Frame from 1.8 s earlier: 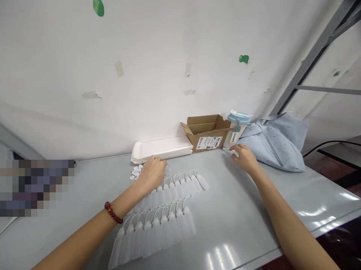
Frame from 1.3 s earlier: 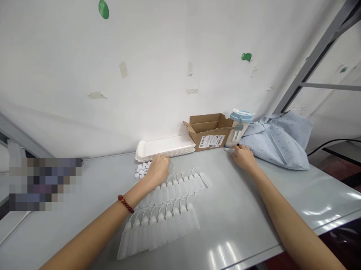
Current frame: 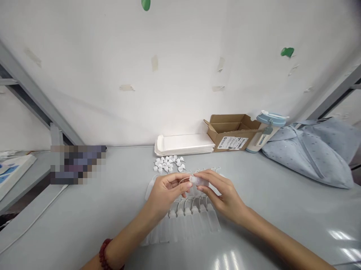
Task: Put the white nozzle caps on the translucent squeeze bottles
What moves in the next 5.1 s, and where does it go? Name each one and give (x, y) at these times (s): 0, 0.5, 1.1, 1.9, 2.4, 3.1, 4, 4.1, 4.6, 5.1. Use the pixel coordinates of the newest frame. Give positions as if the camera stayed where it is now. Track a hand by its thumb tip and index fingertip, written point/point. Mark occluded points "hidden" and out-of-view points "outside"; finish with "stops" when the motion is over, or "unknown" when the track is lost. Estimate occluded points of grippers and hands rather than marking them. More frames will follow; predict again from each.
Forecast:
translucent squeeze bottle: (199, 181) (198, 185) (197, 190) (203, 184) (205, 183) (199, 187) (204, 188) (205, 188) (204, 191) (208, 191)
thin white tether ring: (185, 181) (186, 183) (183, 185) (188, 177) (189, 175) hidden hidden hidden hidden (186, 186)
white nozzle cap: hidden hidden hidden (158, 165) (171, 165) (188, 185) (191, 187) (192, 188) (190, 188) (194, 190)
left hand: (192, 182)/(193, 177) (189, 181)/(192, 181) (195, 187)/(197, 190) (162, 168)/(160, 171) (174, 165)/(172, 167) (191, 186)/(190, 191) (195, 188)/(198, 197) (194, 190)/(199, 193) (195, 186)/(194, 198) (197, 188)/(201, 194)
right hand: (201, 185)/(193, 176) (201, 188)/(191, 179) (201, 195)/(187, 183) (202, 187)/(193, 176) (201, 189)/(196, 176) (202, 191)/(190, 184) (201, 186)/(194, 179) (202, 186)/(195, 180) (196, 192)/(192, 178) (197, 195)/(195, 191)

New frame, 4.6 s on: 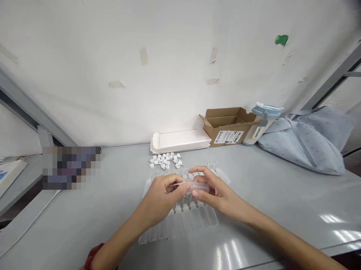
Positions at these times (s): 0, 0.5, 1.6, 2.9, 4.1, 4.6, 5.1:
translucent squeeze bottle: (199, 187) (203, 187) (201, 183) (202, 181) (206, 181) (196, 172) (202, 180)
left hand: (191, 183)/(190, 195) (192, 184)/(197, 190) (193, 192)/(197, 197) (192, 186)/(193, 192) (192, 181)/(187, 203) (190, 185)/(175, 194) (194, 186)/(192, 190)
right hand: (192, 189)/(188, 175) (193, 192)/(192, 187) (198, 182)/(197, 184) (198, 180)/(198, 187) (196, 185)/(199, 192) (199, 176)/(193, 168) (197, 179)/(197, 181)

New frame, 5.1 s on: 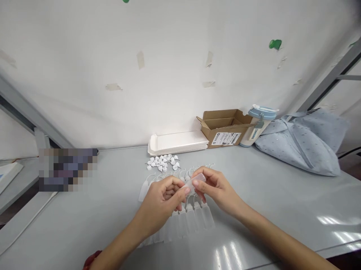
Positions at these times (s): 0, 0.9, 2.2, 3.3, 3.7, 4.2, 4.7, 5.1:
translucent squeeze bottle: (196, 182) (214, 149) stops
white nozzle cap: (186, 189) (206, 148) (209, 150) stops
translucent squeeze bottle: (219, 174) (219, 174) (224, 179) (186, 185) (189, 184) (192, 188) (192, 188) (195, 184)
white nozzle cap: hidden hidden (162, 167) (179, 178) (182, 183) (185, 186) (185, 186) (187, 184)
left hand: (189, 188)/(187, 192) (164, 166)/(166, 166) (165, 166)/(163, 166) (179, 176)/(182, 174) (182, 182)/(186, 181) (186, 189)/(188, 187) (186, 182)/(185, 201) (185, 188)/(190, 191)
right hand: (192, 181)/(192, 183) (214, 149)/(211, 147) (218, 168)/(223, 175) (194, 182)/(186, 187) (194, 180)/(189, 179) (197, 179)/(194, 185) (197, 181)/(195, 186) (199, 177)/(196, 184)

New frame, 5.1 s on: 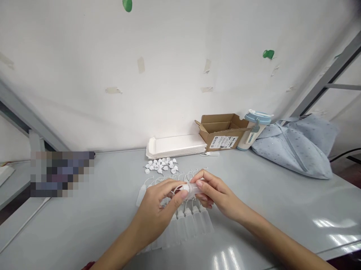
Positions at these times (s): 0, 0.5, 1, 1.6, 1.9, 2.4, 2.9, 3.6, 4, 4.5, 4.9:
translucent squeeze bottle: (195, 189) (194, 191) (192, 194) (197, 193) (196, 194) (200, 193) (200, 193) (198, 194) (198, 192) (215, 157) (217, 159)
white nozzle cap: (186, 188) (184, 190) (184, 193) (186, 196) (183, 197) (188, 196) (188, 196) (186, 198) (187, 198) (207, 157) (209, 159)
left hand: (184, 192)/(189, 196) (184, 192)/(189, 192) (186, 190)/(187, 204) (189, 193)/(186, 213) (187, 191)/(187, 213) (190, 194)/(188, 214) (190, 196)/(191, 216) (190, 195)/(189, 224) (186, 203)/(184, 216) (157, 169)/(165, 170) (157, 172)/(164, 172)
right hand: (198, 181)/(195, 188) (196, 182)/(193, 189) (194, 185)/(192, 191) (191, 192)/(191, 194) (189, 200)/(186, 196) (192, 201)/(194, 196) (191, 195)/(195, 199) (193, 197)/(192, 195) (191, 191)/(193, 196) (212, 158)/(208, 155) (216, 161)/(211, 156)

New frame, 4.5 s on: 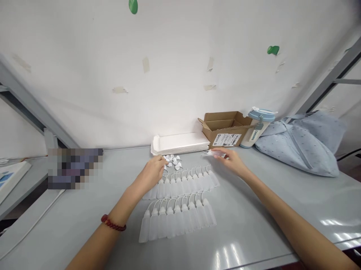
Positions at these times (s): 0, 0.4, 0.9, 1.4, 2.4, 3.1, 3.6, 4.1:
translucent squeeze bottle: (214, 179) (214, 179) (214, 179) (214, 179) (207, 173) (197, 185) stops
white nozzle cap: hidden hidden (162, 167) (164, 169) (182, 178) (186, 181) stops
left hand: (162, 165)/(169, 166) (162, 168)/(169, 169) (161, 169)/(166, 165) (165, 171)/(170, 165) (183, 180)/(184, 176) (186, 183)/(184, 182) (187, 182)/(185, 184) (187, 185)/(185, 186)
right hand: (215, 155)/(211, 152) (219, 158)/(214, 153) (219, 157)/(217, 153) (215, 166)/(220, 173) (204, 171)/(208, 173) (197, 185)/(195, 184) stops

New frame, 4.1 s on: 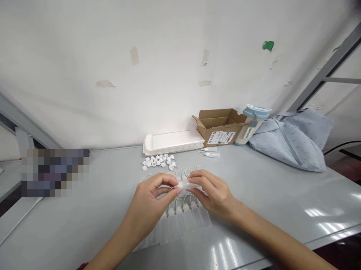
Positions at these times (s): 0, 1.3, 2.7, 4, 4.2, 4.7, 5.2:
translucent squeeze bottle: (192, 185) (193, 187) (192, 191) (215, 158) (215, 157) stops
white nozzle cap: (180, 185) (181, 189) (180, 191) (207, 156) stops
left hand: (180, 188)/(179, 188) (184, 187)/(180, 216) (181, 193)/(180, 208) (162, 169)/(166, 171) (165, 164)/(170, 165) (169, 167)/(174, 168) (169, 163)/(168, 164)
right hand: (193, 186)/(189, 184) (197, 187)/(194, 189) (191, 195)/(190, 189) (215, 159)/(212, 157) (213, 158)/(212, 157) (213, 156)/(211, 155) (214, 155)/(213, 154)

